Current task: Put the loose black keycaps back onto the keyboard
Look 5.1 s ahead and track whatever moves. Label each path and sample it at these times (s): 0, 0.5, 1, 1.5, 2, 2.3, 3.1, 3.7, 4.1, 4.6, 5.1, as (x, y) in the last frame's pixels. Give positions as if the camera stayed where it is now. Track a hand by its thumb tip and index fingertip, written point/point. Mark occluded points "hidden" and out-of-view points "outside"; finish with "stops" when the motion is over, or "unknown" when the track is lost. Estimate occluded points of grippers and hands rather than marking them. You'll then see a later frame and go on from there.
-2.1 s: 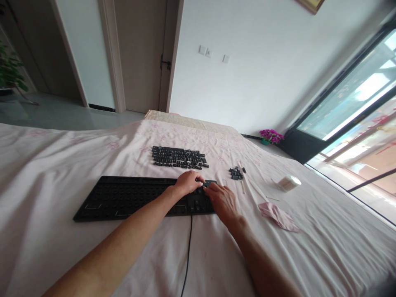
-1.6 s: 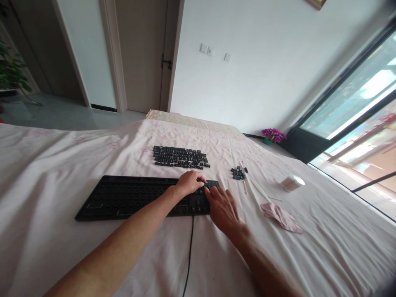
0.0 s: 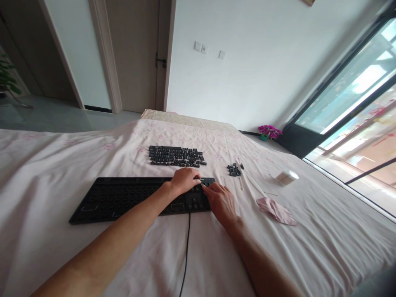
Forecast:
left hand: (199, 182)/(200, 179) (186, 180)/(190, 179) (169, 190)/(174, 190) (161, 194)/(166, 194) stops

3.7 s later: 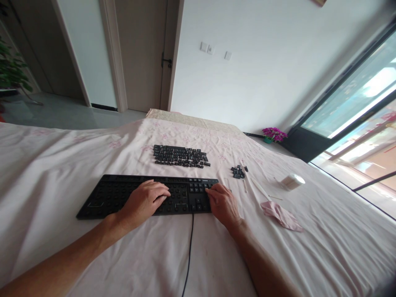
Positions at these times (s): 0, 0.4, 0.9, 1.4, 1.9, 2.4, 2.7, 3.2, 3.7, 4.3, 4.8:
right hand: (211, 193)/(204, 190) (214, 199)/(203, 193) (215, 196)/(205, 189) (209, 191)/(204, 191) (208, 191)/(206, 190) (208, 192)/(207, 192) (215, 191)/(214, 192) (223, 189)/(222, 188) (224, 188)/(220, 187) (223, 189)/(218, 186) (218, 194)/(215, 193)

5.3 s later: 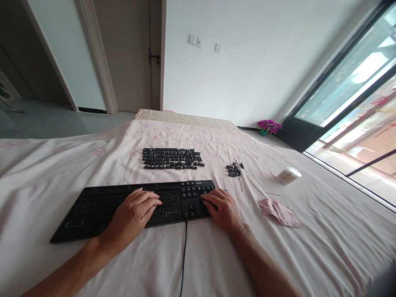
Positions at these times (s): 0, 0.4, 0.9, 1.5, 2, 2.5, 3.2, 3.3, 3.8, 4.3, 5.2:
black keycap: hidden hidden hidden hidden (196, 183) (198, 184) (203, 177) stops
small thin screwdriver: hidden (228, 202) (218, 177) (203, 181) (211, 179) (213, 181) hidden hidden hidden hidden hidden
left hand: (154, 205)/(161, 205) (154, 206)/(162, 205) (165, 194)/(171, 194) (195, 186)/(200, 183) (203, 190)/(202, 188) (205, 188)/(202, 185) (202, 183)/(202, 183) (203, 177)/(204, 177) (207, 176)/(208, 176) (195, 174)/(196, 174) (149, 184)/(150, 183)
right hand: (207, 201)/(201, 197) (227, 188)/(229, 180) (223, 172)/(220, 173) (207, 176)/(204, 183) (208, 179)/(203, 185) (212, 179)/(204, 181) (220, 181)/(220, 185) (219, 182)/(221, 185) (225, 184)/(223, 180) (208, 197)/(204, 198) (206, 197)/(201, 193)

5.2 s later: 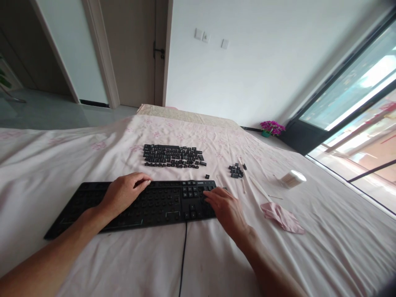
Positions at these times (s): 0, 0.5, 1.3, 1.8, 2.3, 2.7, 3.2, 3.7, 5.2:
right hand: (208, 198)/(203, 194) (203, 194)/(199, 191) (206, 197)/(200, 193) (208, 201)/(199, 192) (203, 195)/(200, 192) (203, 195)/(199, 193) (208, 201)/(199, 191) (212, 205)/(200, 191) (203, 194)/(201, 195)

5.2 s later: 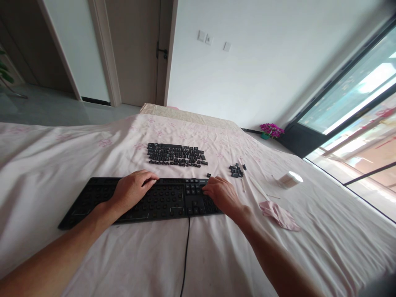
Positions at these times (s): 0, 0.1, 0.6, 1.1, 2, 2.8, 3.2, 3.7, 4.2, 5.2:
black keycap: (209, 175) (209, 175) (209, 175) (209, 175) (209, 175) (209, 175) (209, 175) (209, 174) (210, 169) (180, 196)
left hand: (155, 180)/(157, 180) (154, 180)/(157, 180) (154, 180)/(157, 180) (154, 180)/(157, 180) (154, 180)/(157, 180) (155, 180)/(158, 180) (154, 180)/(158, 180) (155, 180)/(158, 180) (156, 180)/(158, 180) (181, 200)/(183, 193)
right hand: (205, 192)/(203, 193) (206, 192)/(204, 193) (208, 191)/(206, 192) (206, 192)/(205, 191) (210, 189)/(206, 192) (216, 173)/(213, 174) (210, 173)/(210, 174) (211, 175)/(209, 174) (211, 172)/(209, 171) (183, 198)/(181, 202)

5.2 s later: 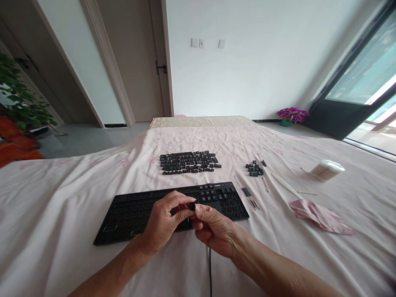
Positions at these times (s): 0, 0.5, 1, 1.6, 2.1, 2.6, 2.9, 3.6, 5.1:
black keycap: (192, 206) (193, 210) (191, 211) (192, 215) (191, 212) (192, 212) (193, 216) (196, 213) hidden
left hand: (193, 210)/(195, 203) (192, 213)/(195, 208) (190, 214)/(195, 207) (195, 216)/(199, 211) (193, 214)/(197, 208) (190, 212)/(194, 207) (191, 218)/(196, 214) (193, 220)/(197, 208) (179, 203)/(186, 202)
right hand: (195, 209)/(195, 212) (197, 212)/(196, 217) (195, 212)/(195, 218) (191, 216)/(191, 222) (191, 216)/(192, 219) (195, 211)/(196, 218) (197, 212)/(192, 220) (199, 210)/(197, 211) (219, 190)/(222, 195)

